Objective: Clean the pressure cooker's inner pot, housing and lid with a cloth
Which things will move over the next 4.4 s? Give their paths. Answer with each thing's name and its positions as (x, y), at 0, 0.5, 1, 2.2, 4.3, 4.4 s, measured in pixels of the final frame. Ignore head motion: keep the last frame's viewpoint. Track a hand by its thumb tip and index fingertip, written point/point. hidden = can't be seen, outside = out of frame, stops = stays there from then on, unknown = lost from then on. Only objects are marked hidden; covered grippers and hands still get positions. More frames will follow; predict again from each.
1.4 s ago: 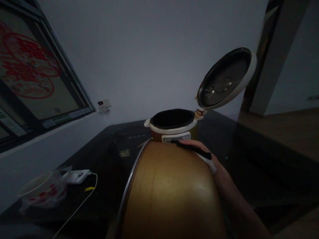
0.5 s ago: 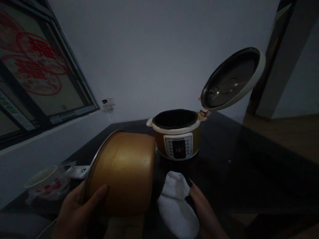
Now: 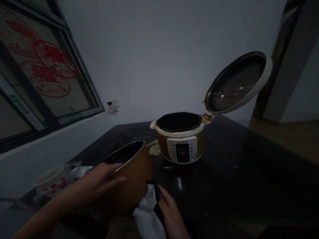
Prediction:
gold inner pot with dark interior: (125, 176) (129, 172) (131, 171) (146, 134) stops
black and white cloth: (149, 214) (155, 217) (153, 216) (193, 202) hidden (159, 117)
left hand: (128, 178)/(129, 175) (133, 185)/(130, 189) (130, 190)/(130, 190) (143, 197)/(144, 182) unknown
right hand: (158, 192)/(153, 184) (161, 201)/(153, 190) (158, 201)/(151, 190) (202, 182)/(194, 179) (202, 142)/(194, 142) (201, 134)/(193, 133)

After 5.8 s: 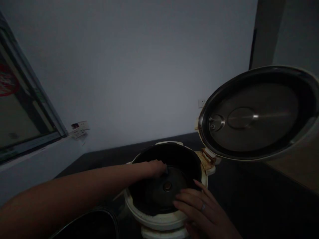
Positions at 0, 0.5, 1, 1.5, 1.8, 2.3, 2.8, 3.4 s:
black and white cloth: (165, 170) (160, 175) (155, 180) (157, 178) (159, 177) (150, 188) (155, 183) (157, 173)
right hand: (190, 212)/(175, 205) (188, 215)/(175, 205) (187, 222)/(174, 207) stops

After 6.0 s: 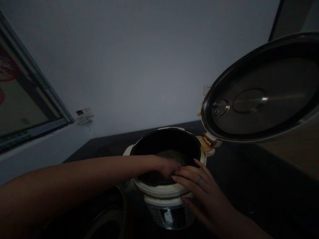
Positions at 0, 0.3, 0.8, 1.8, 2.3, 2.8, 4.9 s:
black and white cloth: (165, 168) (175, 161) (156, 161) (174, 174) (175, 174) (187, 161) (190, 150)
right hand: (186, 193)/(173, 179) (186, 193)/(173, 180) (186, 193)/(172, 180) (189, 192)/(179, 176) (194, 182)/(189, 170) (195, 183)/(190, 172) (201, 179)/(193, 175)

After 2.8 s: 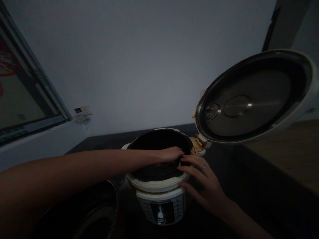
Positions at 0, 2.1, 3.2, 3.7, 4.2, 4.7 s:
black and white cloth: (179, 160) (182, 150) (184, 146) (185, 146) (185, 145) (174, 144)
left hand: (185, 157)/(185, 163) (186, 150)/(189, 150) (190, 153)/(193, 148) (188, 146)/(187, 147) (186, 152)/(189, 144) (169, 155)/(165, 159)
right hand: (183, 180)/(179, 170) (190, 176)/(182, 172) stops

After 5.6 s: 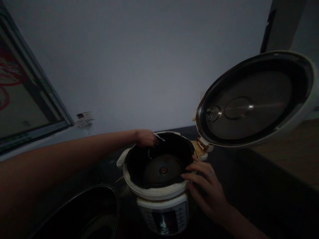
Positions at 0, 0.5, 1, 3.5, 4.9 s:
black and white cloth: (154, 145) (173, 147) (148, 149) (140, 164) (204, 152)
left hand: (151, 149)/(153, 153) (169, 153)/(170, 162) (143, 156)/(145, 158) (139, 160)/(139, 164) (201, 143)/(204, 143)
right hand: (192, 182)/(183, 178) (191, 180)/(183, 177) (191, 180)/(183, 178) (190, 181)/(181, 177) (227, 172)/(233, 145)

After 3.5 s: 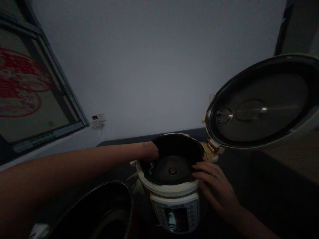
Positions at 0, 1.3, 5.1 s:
black and white cloth: (151, 163) (216, 151) hidden
left hand: (150, 160)/(150, 163) (214, 142)/(217, 142) (231, 146)/(238, 143)
right hand: (201, 181)/(193, 176) (240, 171)/(246, 146) unknown

